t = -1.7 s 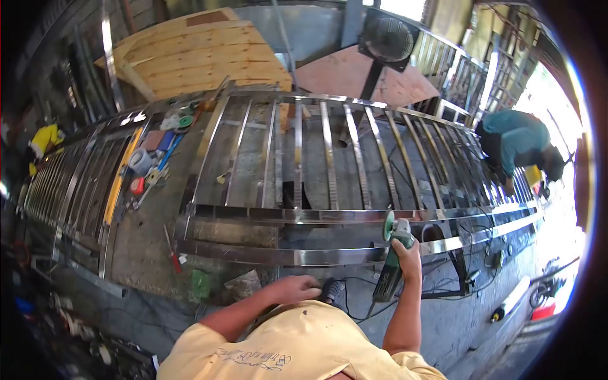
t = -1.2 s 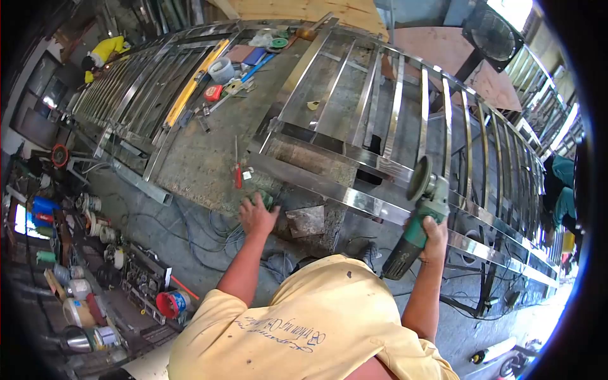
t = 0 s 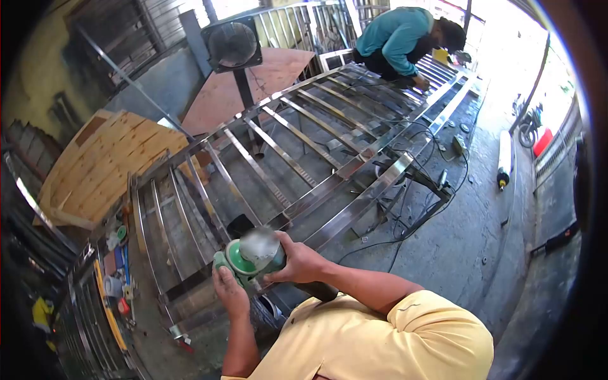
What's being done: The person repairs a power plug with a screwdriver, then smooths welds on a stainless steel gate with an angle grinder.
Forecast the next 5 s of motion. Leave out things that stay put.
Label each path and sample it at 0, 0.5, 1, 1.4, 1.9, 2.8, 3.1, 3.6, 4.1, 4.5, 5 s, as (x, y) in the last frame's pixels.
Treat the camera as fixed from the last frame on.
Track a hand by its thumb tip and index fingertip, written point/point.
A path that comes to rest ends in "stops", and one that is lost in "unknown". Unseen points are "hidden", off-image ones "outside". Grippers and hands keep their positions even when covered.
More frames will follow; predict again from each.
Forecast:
green angle grinder: (266, 255) (329, 225) (295, 214) (321, 160) (333, 151) (355, 145) (356, 146) (352, 147) (347, 140) (356, 140) (350, 144)
green polishing compound block: (221, 263) (214, 342) (225, 350) hidden hidden hidden hidden hidden hidden hidden hidden
left hand: (222, 268)/(221, 257) (224, 341)/(205, 339) (318, 272)/(286, 247) (322, 202)/(304, 170) (335, 177)/(324, 147) (348, 158)/(347, 137) (345, 159)/(348, 137) (343, 158)/(340, 141) (340, 149)/(336, 132) (349, 149)/(345, 135) (341, 154)/(338, 139)
right hand: (269, 277)/(273, 233) (341, 219)/(314, 212) (287, 212)/(305, 186) (320, 164)/(307, 165) (331, 150)/(322, 153) (348, 139)/(343, 146) (349, 138)/(345, 145) (342, 140)/(341, 147) (337, 137)/(336, 145) (346, 135)/(345, 140) (339, 138)/(338, 146)

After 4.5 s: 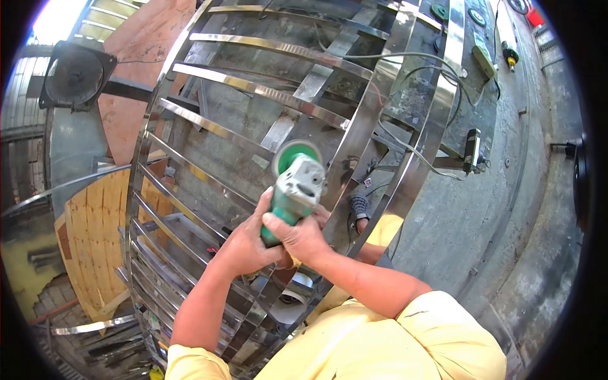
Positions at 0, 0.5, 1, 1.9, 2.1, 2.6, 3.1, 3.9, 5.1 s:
green angle grinder: (295, 195) (286, 207) (276, 236) (288, 212) (284, 202) (270, 190) (273, 193) (308, 166) (310, 133)
left hand: (284, 248)/(266, 188) (275, 260)/(258, 201) (263, 282)/(256, 230) (275, 261)/(268, 206) (267, 252)/(260, 194) (256, 243)/(243, 184) (263, 246)/(247, 185) (304, 227)/(278, 162) (304, 190)/(276, 129)
right hand: (266, 219)/(273, 198) (256, 230)/(266, 211) (249, 260)/(259, 238) (256, 233)/(272, 210) (254, 229)/(265, 208) (242, 219)/(253, 204) (246, 219)/(258, 207) (282, 198)/(287, 183) (287, 158)/(289, 146)

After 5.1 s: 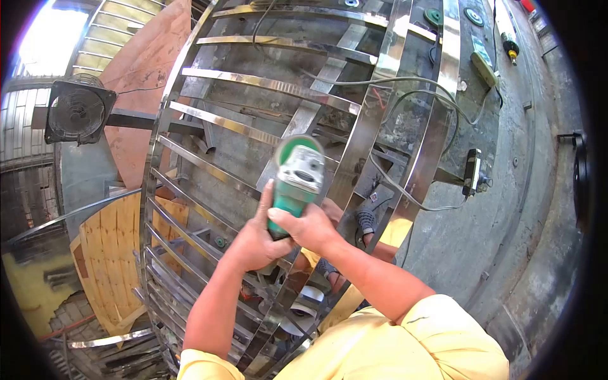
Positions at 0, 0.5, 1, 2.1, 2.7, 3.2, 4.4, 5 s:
green angle grinder: (295, 183) (313, 189) (284, 193) outside outside outside hidden (323, 372)
left hand: (291, 240)/(264, 181) (308, 247)/(282, 185) (295, 249)/(254, 194) outside outside outside unknown
right hand: (272, 214)/(278, 194) (291, 219)/(289, 201) (269, 221)/(268, 213) outside/(239, 375) outside outside unknown

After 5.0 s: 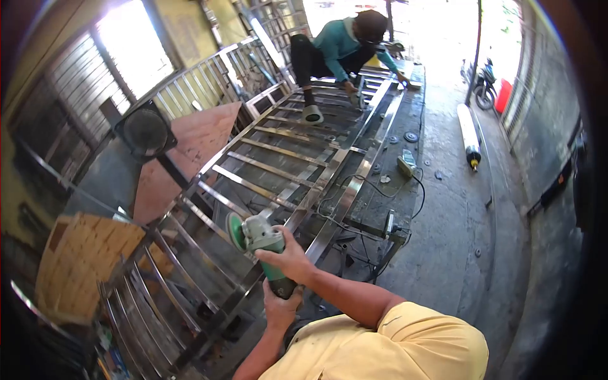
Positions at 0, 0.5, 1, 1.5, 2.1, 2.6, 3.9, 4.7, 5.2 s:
green angle grinder: (267, 249) (254, 228) (277, 202) (279, 205) (287, 209) (285, 208) (265, 194) (301, 186) (304, 187)
left hand: (301, 288)/(282, 278) (269, 266)/(243, 247) (287, 230)/(265, 205) (280, 227)/(266, 206) (275, 230)/(277, 203) (273, 228)/(273, 202) (262, 211)/(256, 189) (297, 201)/(289, 180) (298, 201)/(292, 180)
right hand: (258, 253)/(273, 229) (248, 237)/(244, 238) (271, 205)/(266, 212) (269, 206)/(268, 211) (274, 210)/(273, 213) (272, 207)/(272, 209) (256, 197)/(260, 203) (288, 189)/(294, 194) (293, 187)/(294, 191)

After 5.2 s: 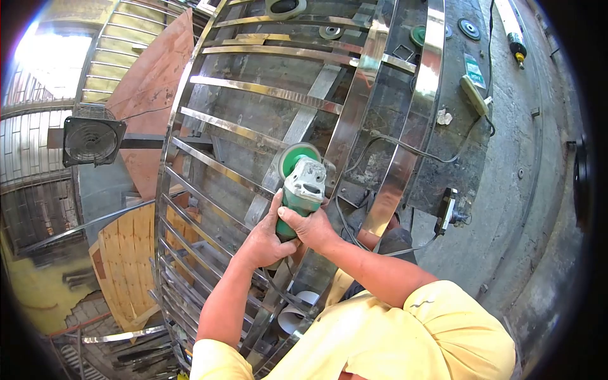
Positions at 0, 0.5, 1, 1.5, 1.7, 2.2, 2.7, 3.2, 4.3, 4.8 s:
green angle grinder: (302, 193) (292, 183) (291, 182) (299, 185) (297, 187) (298, 184) (289, 184) (274, 195) (271, 348) (290, 378)
left hand: (297, 241)/(276, 186) (288, 234)/(264, 181) (289, 232)/(265, 179) (292, 238)/(270, 184) (290, 237)/(268, 183) (291, 234)/(269, 181) (290, 233)/(264, 179) (291, 245)/(250, 204) (298, 368)/(281, 357) (300, 378)/(296, 374)
right hand: (282, 209)/(287, 195) (270, 202)/(280, 186) (273, 201)/(280, 187) (278, 205)/(282, 191) (275, 208)/(280, 193) (275, 204)/(282, 189) (270, 202)/(280, 187) (261, 210)/(262, 201) (273, 366)/(259, 327) outside/(280, 367)

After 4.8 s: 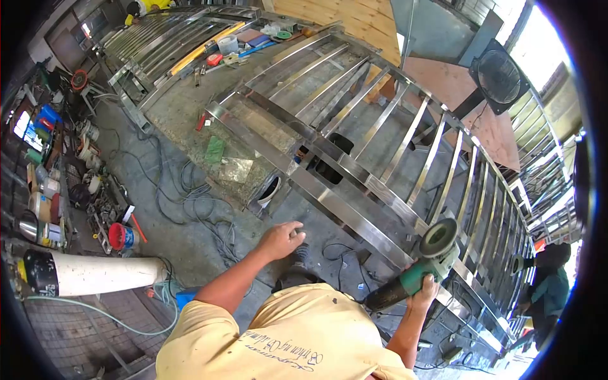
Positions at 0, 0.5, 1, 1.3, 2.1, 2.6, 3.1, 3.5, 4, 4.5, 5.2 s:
green angle grinder: (421, 272) (410, 304) (328, 247) (301, 230) (321, 240) (321, 246) (316, 249) (304, 223) (257, 182) (269, 183) (311, 196)
green polishing compound block: (215, 149) (215, 149) (215, 149) (215, 149) (215, 149) (215, 149) (215, 149) (224, 150) (231, 169) (248, 158) (226, 163)
left hand: (304, 236)/(301, 225) (260, 219)/(255, 206) (236, 184)/(238, 165) (242, 184)/(247, 167) (224, 156)/(224, 139) (239, 182)/(244, 166) (229, 161)/(231, 151) (224, 152)/(217, 133) (221, 140)/(238, 144) (241, 152)/(252, 145) (229, 169)/(230, 151)
right hand: (432, 278)/(426, 258) (407, 318)/(422, 287) (303, 261)/(350, 245) (275, 244)/(327, 232) (302, 235)/(350, 237) (304, 245)/(349, 239) (307, 251)/(340, 244) (287, 219)/(336, 218) (242, 197)/(279, 169) (248, 199)/(292, 182) (284, 201)/(335, 198)

